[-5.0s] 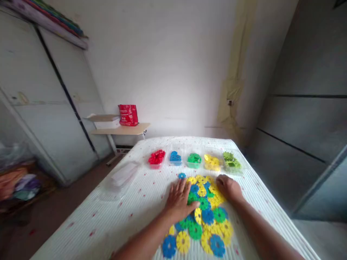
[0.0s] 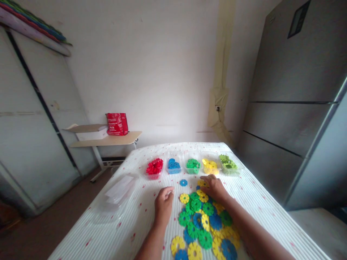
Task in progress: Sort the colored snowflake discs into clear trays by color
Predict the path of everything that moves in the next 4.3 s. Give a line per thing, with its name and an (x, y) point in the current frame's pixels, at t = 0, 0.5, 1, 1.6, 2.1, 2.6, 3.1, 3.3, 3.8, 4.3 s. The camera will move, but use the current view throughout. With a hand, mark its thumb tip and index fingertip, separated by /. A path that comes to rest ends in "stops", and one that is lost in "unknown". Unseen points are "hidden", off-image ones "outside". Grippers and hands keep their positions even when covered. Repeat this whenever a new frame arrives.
yellow snowflake disc: (202, 183) (202, 184) (208, 167) hidden hidden hidden hidden hidden hidden hidden
yellow snowflake disc: hidden hidden hidden (213, 184) (213, 184) (215, 183) (215, 191) (215, 191) (216, 190) (215, 187)
right hand: (203, 187)/(200, 178) (202, 187)/(200, 181) (208, 169)/(206, 163) (213, 181)/(210, 177) (215, 182)/(212, 176) (216, 185)/(212, 178) (218, 195)/(212, 188) (218, 195)/(212, 187) (218, 194)/(214, 187) (218, 191)/(214, 185)

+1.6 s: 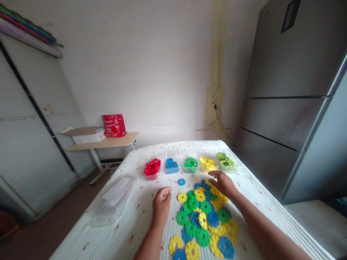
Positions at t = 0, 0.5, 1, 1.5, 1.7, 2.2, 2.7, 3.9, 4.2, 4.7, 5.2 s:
yellow snowflake disc: (210, 182) (210, 182) (213, 181) (213, 188) (213, 189) (214, 188) (213, 185) hidden hidden hidden hidden
blue snowflake disc: (205, 184) (205, 184) (205, 184) (205, 184) (205, 184) (205, 184) (205, 184) (204, 182) (205, 181) (207, 181) (184, 168)
right hand: (211, 179)/(208, 175) (213, 180)/(210, 174) (213, 182)/(210, 176) (216, 193)/(210, 186) (215, 192)/(210, 185) (216, 192)/(212, 185) (216, 189)/(211, 182) (206, 187)/(201, 181) (206, 187)/(205, 180) (206, 185)/(205, 181) (186, 167)/(182, 164)

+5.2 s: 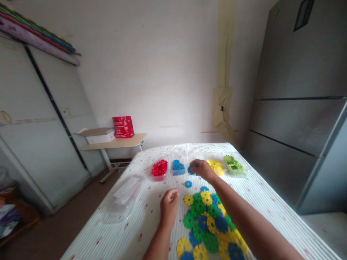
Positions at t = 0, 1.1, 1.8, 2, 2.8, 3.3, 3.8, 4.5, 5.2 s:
yellow snowflake disc: (205, 194) (203, 193) (203, 193) (204, 194) (206, 200) (205, 197) (210, 184) hidden hidden
blue snowflake disc: (204, 189) (204, 189) (204, 189) (204, 189) (204, 189) (204, 189) (204, 189) (204, 189) (199, 184)
right hand: (193, 169)/(189, 166) (207, 197)/(203, 192) (205, 196)/(203, 191) (205, 196)/(203, 191) (204, 193)/(204, 190) (208, 205)/(204, 196) (210, 187)/(211, 183) (207, 188)/(204, 184) (199, 188)/(198, 182)

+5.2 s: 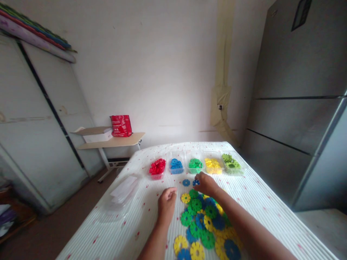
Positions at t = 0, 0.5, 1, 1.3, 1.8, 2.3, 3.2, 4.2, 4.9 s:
blue snowflake disc: (196, 183) (186, 181) (181, 171) (179, 165) hidden hidden hidden hidden hidden
blue snowflake disc: (186, 183) (185, 183) (180, 173) (178, 167) hidden hidden hidden hidden hidden
yellow snowflake disc: hidden (222, 193) (222, 193) (222, 193) (222, 193) (222, 193) (222, 191) (232, 200) (222, 168)
right hand: (197, 187)/(196, 181) (187, 187)/(186, 182) (183, 185)/(185, 178) (179, 167)/(179, 159) (210, 181)/(207, 184) (229, 190)/(221, 189) (224, 193)/(220, 189) (240, 207)/(230, 200) (223, 169)/(226, 168)

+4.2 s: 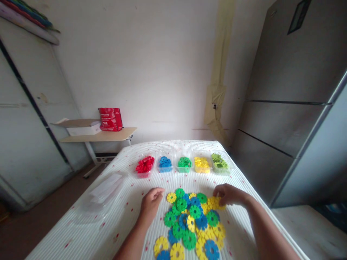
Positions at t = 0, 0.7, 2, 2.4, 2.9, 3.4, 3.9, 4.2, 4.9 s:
yellow snowflake disc: (216, 201) (210, 169) hidden hidden hidden hidden hidden hidden hidden
yellow snowflake disc: (212, 203) (212, 203) (210, 198) (209, 198) (209, 199) (209, 199) (209, 178) (205, 167) hidden
right hand: (223, 207)/(215, 200) (211, 170)/(213, 169) (215, 203)/(207, 195) (214, 203)/(205, 197) (215, 206)/(205, 197) (215, 204)/(214, 197) (211, 179)/(211, 178) (208, 172)/(206, 169) (203, 196)/(196, 195)

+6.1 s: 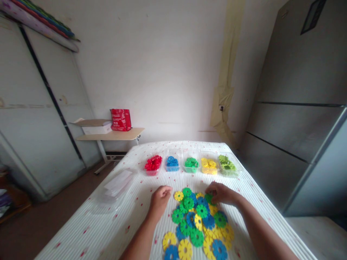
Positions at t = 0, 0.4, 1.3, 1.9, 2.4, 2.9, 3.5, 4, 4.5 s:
green snowflake disc: (209, 198) (210, 199) (193, 164) hidden hidden hidden hidden hidden hidden
blue snowflake disc: (202, 202) (202, 202) (202, 202) (201, 201) (200, 201) (202, 195) (191, 198) (173, 170) (173, 161)
left hand: (170, 192)/(172, 190) (170, 192)/(172, 190) (169, 192)/(172, 190) (169, 192)/(172, 191) (170, 192)/(173, 190) (171, 192)/(174, 190) (187, 201)/(188, 206) (172, 171)/(171, 176) (168, 173)/(170, 168)
right hand: (216, 202)/(207, 196) (217, 203)/(210, 197) (200, 166)/(200, 163) (207, 204)/(203, 201) (207, 206)/(200, 201) (204, 197)/(204, 192) (194, 204)/(193, 197) (204, 193)/(201, 192) (204, 194)/(201, 193)

